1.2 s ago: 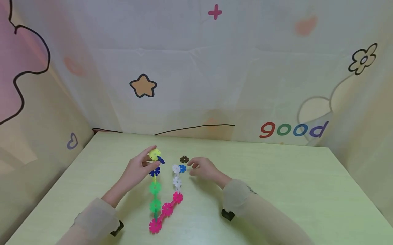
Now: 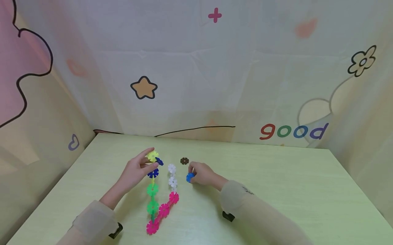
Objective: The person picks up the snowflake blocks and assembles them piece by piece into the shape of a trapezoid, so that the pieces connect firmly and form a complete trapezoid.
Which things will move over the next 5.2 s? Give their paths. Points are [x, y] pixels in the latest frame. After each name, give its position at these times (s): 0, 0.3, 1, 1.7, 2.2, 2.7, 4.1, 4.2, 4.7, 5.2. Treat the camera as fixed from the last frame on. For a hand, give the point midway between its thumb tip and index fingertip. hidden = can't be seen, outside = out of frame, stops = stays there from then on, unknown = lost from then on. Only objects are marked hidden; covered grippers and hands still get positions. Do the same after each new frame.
multicolored snowflake block chain: [152, 190] [158, 191] [173, 192] [178, 193] [180, 194] [183, 194] [153, 185] [150, 184] stops
light blue snowflake block: [190, 178] [196, 178] [191, 170] [192, 168] [192, 168] [194, 169] [161, 158] stops
brown snowflake block: [184, 161] [184, 161] [184, 161] [184, 161] [184, 161] [184, 161] [184, 161] [184, 161] [185, 161] [198, 171]
left hand: [162, 153] [167, 154] [180, 154] [185, 155] [186, 157] [188, 158] [160, 147] [157, 146] [155, 147] [158, 147]
right hand: [193, 174] [198, 173] [193, 165] [195, 163] [196, 163] [197, 163] [196, 157] [193, 157] [187, 163] [198, 166]

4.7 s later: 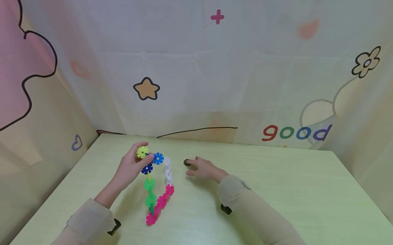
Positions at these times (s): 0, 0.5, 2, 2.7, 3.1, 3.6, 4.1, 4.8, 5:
multicolored snowflake block chain: [149, 184] [152, 186] [158, 188] [172, 190] [176, 190] [178, 191] [182, 192] [191, 197] [196, 198]
light blue snowflake block: [158, 159] [161, 160] [170, 163] [185, 165] [187, 165] [189, 165] [188, 166] [195, 168] [196, 170]
brown snowflake block: [187, 162] [200, 172] [209, 168] [202, 168] [199, 169] [198, 169] [199, 170] [205, 169] [206, 170]
left hand: [157, 147] [160, 148] [169, 150] [182, 151] [185, 152] [186, 152] [185, 154] [192, 161] [196, 163]
right hand: [189, 163] [200, 166] [210, 164] [205, 163] [203, 165] [201, 167] [199, 168] [205, 167] [206, 167]

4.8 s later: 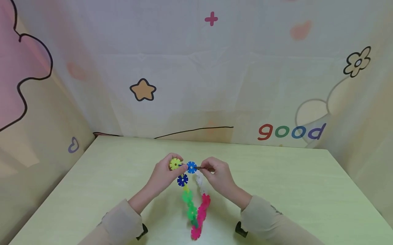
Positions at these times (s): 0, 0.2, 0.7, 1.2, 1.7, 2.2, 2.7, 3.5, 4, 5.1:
multicolored snowflake block chain: [187, 197] [193, 198] [197, 204] [196, 205] [197, 206] [197, 206] [195, 207] [194, 209] [194, 209] [193, 213]
light blue snowflake block: [192, 167] [192, 169] [190, 177] [188, 177] [187, 179] [188, 179] [187, 179] [186, 179] [186, 179] [187, 182]
brown snowflake block: [200, 168] [202, 169] [199, 175] [197, 175] [197, 176] [197, 176] [196, 175] [196, 175] stops
left hand: [189, 161] [192, 163] [198, 170] [196, 171] [196, 172] stops
right hand: [201, 166] [202, 167] [200, 172] [200, 171] [198, 171] [199, 173] [205, 166] [206, 169] [207, 170] [207, 174]

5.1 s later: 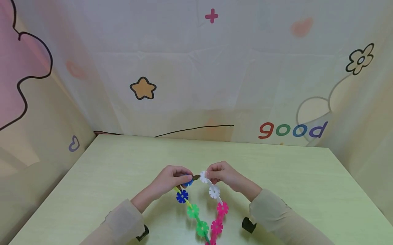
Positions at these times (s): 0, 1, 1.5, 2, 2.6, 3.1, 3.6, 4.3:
multicolored snowflake block chain: [193, 212] [194, 216] [189, 212] [190, 206] [207, 183] [202, 178] [193, 177] [191, 178]
light blue snowflake block: [187, 181] [187, 185] [181, 182] [180, 179] [190, 167] [185, 166] [175, 167] [173, 169]
brown snowflake block: [196, 177] [198, 183] [190, 179] [189, 175] [193, 160] [186, 160] [178, 160] [175, 162]
left hand: [195, 173] [197, 177] [190, 176] [189, 172] [196, 157] [189, 157] [180, 157] [178, 159]
right hand: [207, 173] [205, 178] [216, 180] [220, 184] [230, 157] [218, 156] [208, 151] [205, 151]

